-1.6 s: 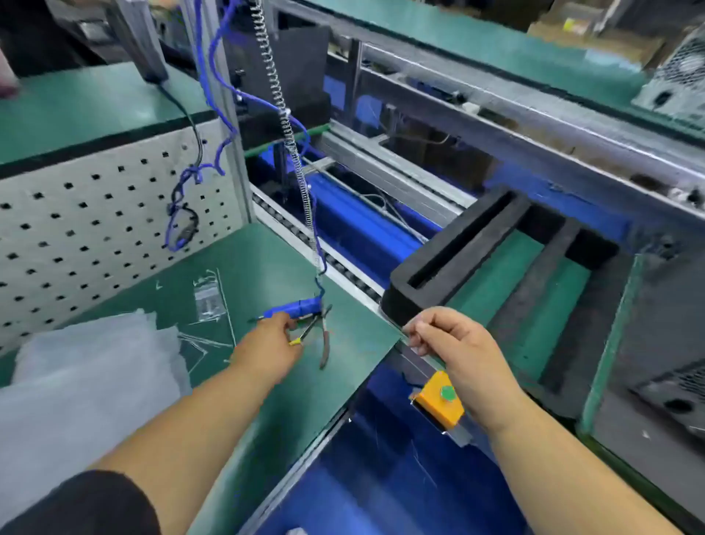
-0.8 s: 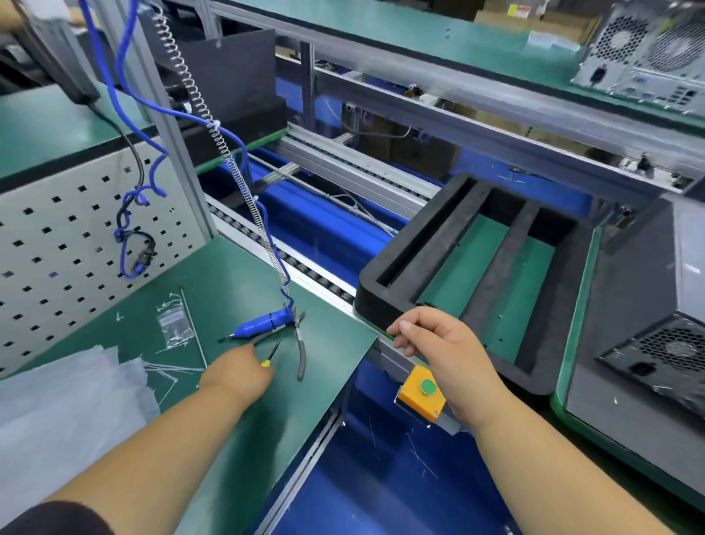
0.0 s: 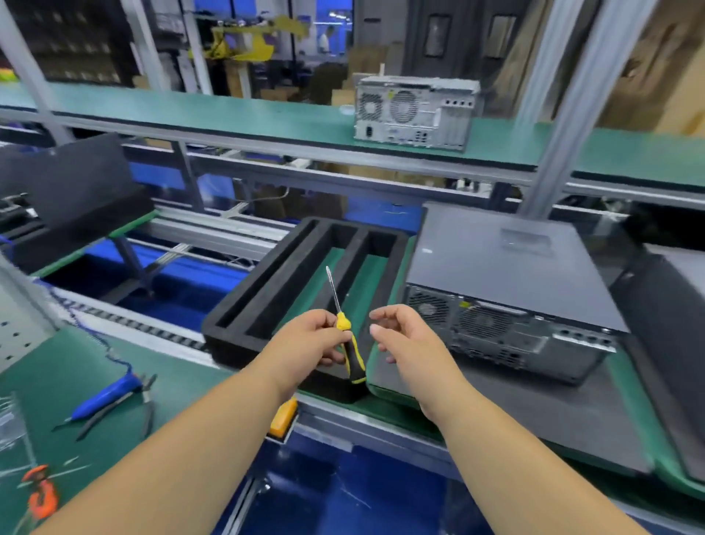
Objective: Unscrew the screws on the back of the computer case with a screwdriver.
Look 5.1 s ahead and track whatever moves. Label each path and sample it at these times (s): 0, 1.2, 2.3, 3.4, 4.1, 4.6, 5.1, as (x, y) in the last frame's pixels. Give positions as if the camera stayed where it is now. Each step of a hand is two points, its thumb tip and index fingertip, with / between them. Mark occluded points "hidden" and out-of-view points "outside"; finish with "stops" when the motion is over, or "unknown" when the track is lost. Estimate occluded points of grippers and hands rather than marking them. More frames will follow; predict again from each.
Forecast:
yellow and black screwdriver: (348, 336) (470, 327) (463, 328) (459, 339) (463, 340) (460, 331) (458, 342)
left hand: (349, 334)/(348, 336) (445, 301)/(457, 286) (451, 301)/(456, 296) (450, 298)/(457, 295) (450, 298)/(457, 295) (451, 297)/(458, 294) (446, 300)/(449, 302)
right hand: (372, 325)/(367, 316) (465, 334)/(465, 319) (461, 329)/(458, 322) (463, 325)/(439, 329) (464, 324)/(443, 335) (458, 332)/(459, 346) (460, 331)/(438, 335)

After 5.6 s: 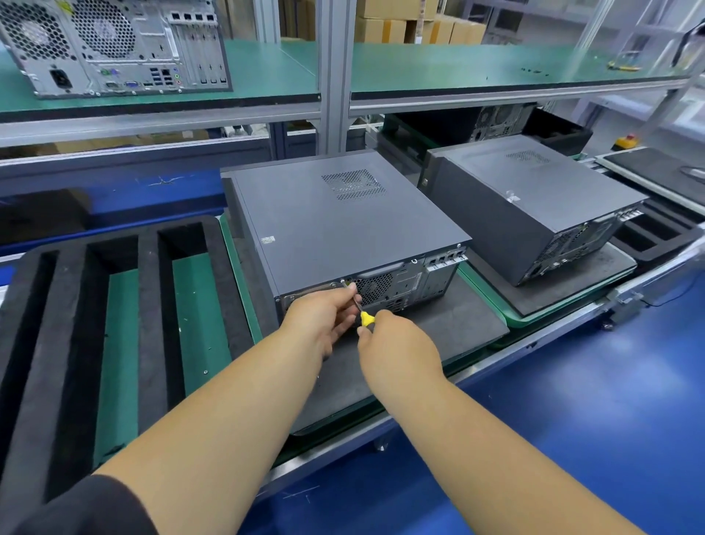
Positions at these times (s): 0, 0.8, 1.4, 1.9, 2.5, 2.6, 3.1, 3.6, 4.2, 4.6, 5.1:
yellow and black screwdriver: (367, 319) (367, 324) (369, 320) (377, 326) (387, 332) (386, 329) (383, 331) (386, 337) (347, 360) (330, 353) (427, 313)
left hand: (355, 285)/(356, 291) (360, 283)/(360, 296) (337, 274)/(359, 289) (332, 268)/(358, 286) (346, 273)/(354, 284) (346, 274)/(354, 284) (346, 272)/(353, 283) (347, 277)/(354, 284) (218, 374)/(225, 378) (216, 365)/(229, 364) (379, 297)/(389, 302)
right hand: (362, 322)/(373, 332) (361, 328)/(373, 340) (365, 323)/(369, 337) (364, 322)/(366, 333) (365, 313)/(368, 328) (379, 310)/(366, 332) (370, 308)/(359, 328) (363, 318)/(364, 330) (333, 353)/(330, 361) (313, 344)/(310, 348) (414, 301)/(411, 305)

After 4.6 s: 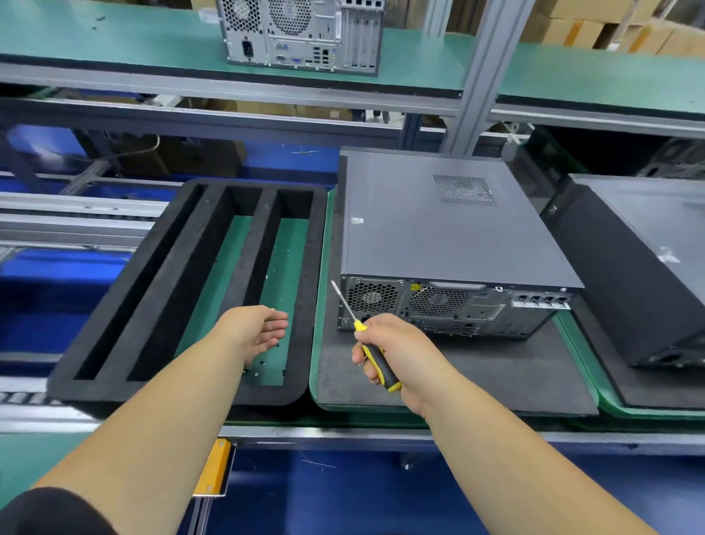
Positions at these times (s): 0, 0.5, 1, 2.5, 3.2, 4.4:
yellow and black screwdriver: (370, 346) (488, 349) (577, 358) (591, 354) (593, 351) (587, 356)
left hand: (276, 317)/(287, 321) (442, 313)/(452, 322) (541, 307)/(544, 313) (569, 301)/(576, 299) (573, 302)/(587, 312) (561, 306)/(585, 312)
right hand: (358, 331)/(354, 334) (478, 330)/(471, 332) (577, 338)/(567, 341) (585, 336)/(576, 339) (589, 326)/(581, 348) (581, 331)/(571, 343)

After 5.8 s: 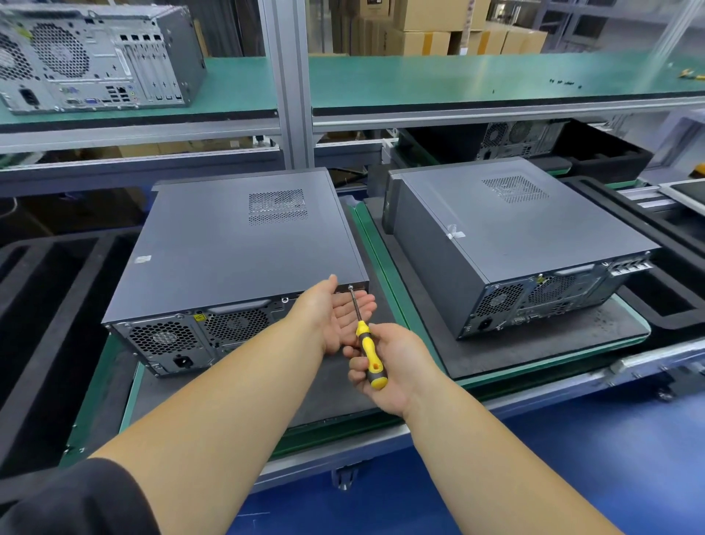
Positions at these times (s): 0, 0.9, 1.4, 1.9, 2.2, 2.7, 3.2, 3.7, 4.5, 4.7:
yellow and black screwdriver: (368, 346) (368, 352) (365, 354) (367, 353) (373, 352) (377, 354) (369, 356) (151, 360) (90, 384) (94, 387)
left hand: (337, 278)/(368, 297) (337, 279)/(365, 297) (338, 279)/(366, 296) (355, 277)/(367, 295) (357, 280)/(365, 292) (354, 285)/(364, 292) (324, 287)/(343, 292) (96, 302)/(103, 319) (30, 377)/(31, 384) (39, 361)/(44, 368)
right hand: (366, 328)/(342, 338) (354, 327)/(346, 342) (354, 329)/(347, 343) (353, 326)/(345, 343) (344, 327)/(355, 340) (361, 327)/(354, 347) (357, 328)/(340, 352) (161, 344)/(148, 353) (98, 383)/(112, 369) (120, 388)/(129, 362)

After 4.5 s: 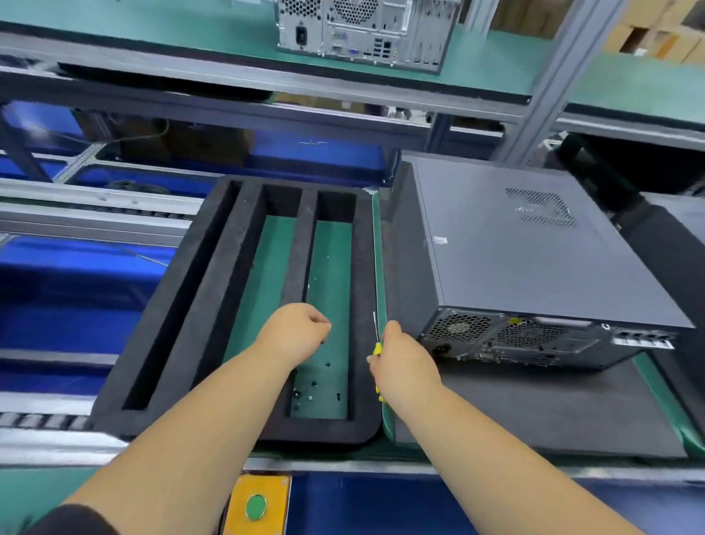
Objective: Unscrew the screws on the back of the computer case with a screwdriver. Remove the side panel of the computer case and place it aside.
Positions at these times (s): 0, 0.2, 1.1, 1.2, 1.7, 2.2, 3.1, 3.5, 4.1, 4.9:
yellow and black screwdriver: (378, 353) (380, 357) (389, 375) stops
dark gray side panel: (529, 237) (529, 237) (529, 237) (529, 237) (539, 240) (541, 241) (561, 245) (558, 248) (554, 268) (512, 259)
desktop computer case: (529, 328) (529, 328) (529, 328) (529, 328) (515, 327) (506, 324) (507, 321) (498, 321) (509, 263) (509, 263)
left hand: (319, 329)/(323, 337) (331, 317)/(336, 325) (479, 336)/(426, 260) (500, 334)/(436, 263) (492, 319)/(419, 265) (484, 317)/(415, 270) (524, 328)/(425, 291) (514, 322)/(427, 297) (469, 342)/(445, 328) (411, 263)/(413, 271)
right hand: (373, 352)/(386, 341) (382, 360)/(387, 336) (505, 331)/(516, 301) (519, 339)/(541, 289) (530, 327)/(544, 272) (531, 332)/(541, 282) (560, 311)/(552, 321) (563, 312)/(568, 335) (593, 339)/(571, 331) (523, 345)/(529, 341)

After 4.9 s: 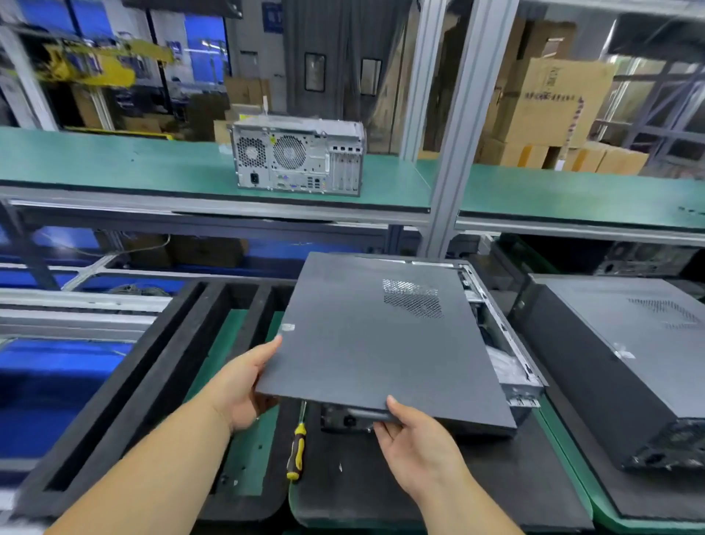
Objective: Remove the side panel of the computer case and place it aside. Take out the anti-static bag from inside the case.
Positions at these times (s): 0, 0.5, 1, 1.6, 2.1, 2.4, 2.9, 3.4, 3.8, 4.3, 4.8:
dark gray side panel: (386, 334) (238, 272) (113, 277) (121, 314) (156, 314) (150, 314) (134, 303) stops
desktop computer case: (485, 370) (485, 370) (485, 370) (485, 370) (485, 370) (485, 370) (485, 370) (485, 370) (424, 341) (448, 336) (447, 335)
translucent anti-static bag: (507, 367) (507, 367) (507, 367) (507, 367) (507, 367) (507, 367) (507, 367) (507, 367) (507, 367) (507, 367) (460, 324)
left hand: (285, 339)/(299, 347) (146, 279)/(156, 266) (37, 247)/(50, 247) (70, 262)/(82, 259) (121, 276)/(119, 276) (125, 272)/(114, 253) (207, 311)/(215, 292) (294, 350)/(306, 333) (387, 348)/(395, 332) (461, 358)/(447, 356) (454, 364)/(442, 366)
right hand: (381, 404)/(379, 400) (253, 324)/(251, 319) (201, 342)/(182, 366) (199, 326)/(180, 346) (211, 317)/(196, 332) (221, 322)/(206, 334) (245, 355)/(242, 357) (313, 335)/(304, 332) (452, 344)/(458, 331) (474, 373)/(477, 347) (476, 364)/(475, 343)

